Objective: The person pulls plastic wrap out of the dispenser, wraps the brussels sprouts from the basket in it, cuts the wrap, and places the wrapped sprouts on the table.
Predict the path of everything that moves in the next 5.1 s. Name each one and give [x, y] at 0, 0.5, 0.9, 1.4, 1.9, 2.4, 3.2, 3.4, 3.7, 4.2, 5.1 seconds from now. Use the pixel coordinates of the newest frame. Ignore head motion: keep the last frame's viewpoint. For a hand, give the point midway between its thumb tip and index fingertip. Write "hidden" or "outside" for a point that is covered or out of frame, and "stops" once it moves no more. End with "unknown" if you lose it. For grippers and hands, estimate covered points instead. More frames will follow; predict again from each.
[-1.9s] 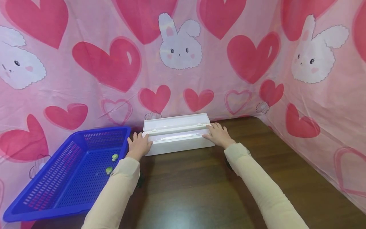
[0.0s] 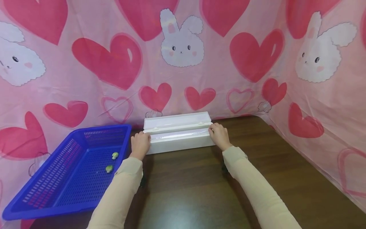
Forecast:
clear plastic wrap sheet: [179, 135] [179, 134] [179, 133] [178, 131] [178, 130] [178, 128] [179, 128] [179, 129] [179, 130] [179, 134] [181, 150]
left hand: [148, 139] [146, 136] [144, 133] [142, 130] [141, 125] [138, 123] [135, 122] [135, 123] [134, 125] [134, 133] [139, 164]
right hand: [210, 130] [210, 127] [211, 124] [212, 121] [214, 117] [215, 115] [219, 116] [220, 117] [222, 120] [226, 128] [227, 155]

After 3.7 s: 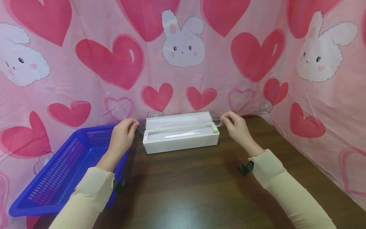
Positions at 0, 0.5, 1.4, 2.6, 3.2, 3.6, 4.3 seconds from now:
clear plastic wrap sheet: [180, 129] [180, 133] [182, 149] [184, 163] stops
left hand: [136, 124] [136, 132] [141, 163] [152, 185] [150, 188] [155, 183] [152, 179]
right hand: [223, 120] [226, 127] [227, 154] [222, 174] [220, 171] [220, 171] [218, 169]

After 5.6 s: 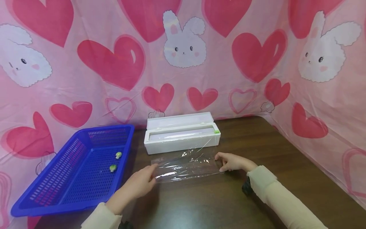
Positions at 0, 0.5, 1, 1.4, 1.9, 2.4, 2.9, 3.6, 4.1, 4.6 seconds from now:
left hand: [156, 174] [142, 156] [119, 141] [109, 128] [106, 132] [108, 146] [113, 158] [110, 169] [107, 174] [106, 166]

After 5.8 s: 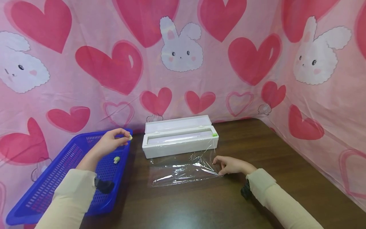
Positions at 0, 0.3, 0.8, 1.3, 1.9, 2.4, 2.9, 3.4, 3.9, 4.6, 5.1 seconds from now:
green brussels sprout: [130, 137] [139, 134] [153, 131] [167, 135] [180, 148] [184, 160] [187, 168] stops
left hand: [127, 138] [136, 136] [151, 133] [166, 138] [182, 149] [186, 160] [189, 170] [189, 170] [180, 173] [154, 187] [148, 189]
right hand: [217, 170] [217, 171] [217, 171] [217, 171] [217, 170] [217, 171] [217, 171] [217, 170] [217, 169] [220, 179] [221, 178]

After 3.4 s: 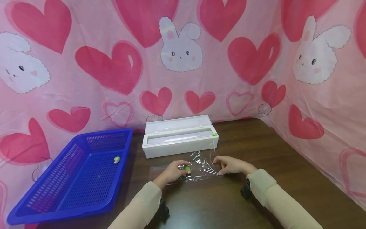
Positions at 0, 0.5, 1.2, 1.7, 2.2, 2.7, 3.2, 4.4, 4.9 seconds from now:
left hand: [189, 170] [180, 172] [154, 187] [148, 188] [150, 178] [149, 173] [149, 174] [156, 176] [155, 177]
right hand: [217, 170] [217, 168] [220, 179] [221, 177] [220, 170] [219, 163] [217, 163] [215, 168] [215, 168]

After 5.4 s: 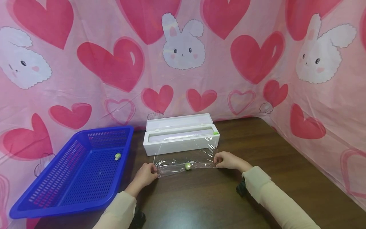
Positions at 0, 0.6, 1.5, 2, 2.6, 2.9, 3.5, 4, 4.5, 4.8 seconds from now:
clear plastic wrap sheet: [185, 161] [185, 162] [184, 158] [184, 156] [183, 154] stops
green brussels sprout: [188, 166] [188, 167] [188, 167] [187, 165] [188, 162] stops
left hand: [155, 176] [160, 173] [186, 171] [185, 169] [186, 166] [185, 164] [184, 161] stops
right hand: [217, 167] [215, 166] [192, 168] [190, 168] [189, 162] stops

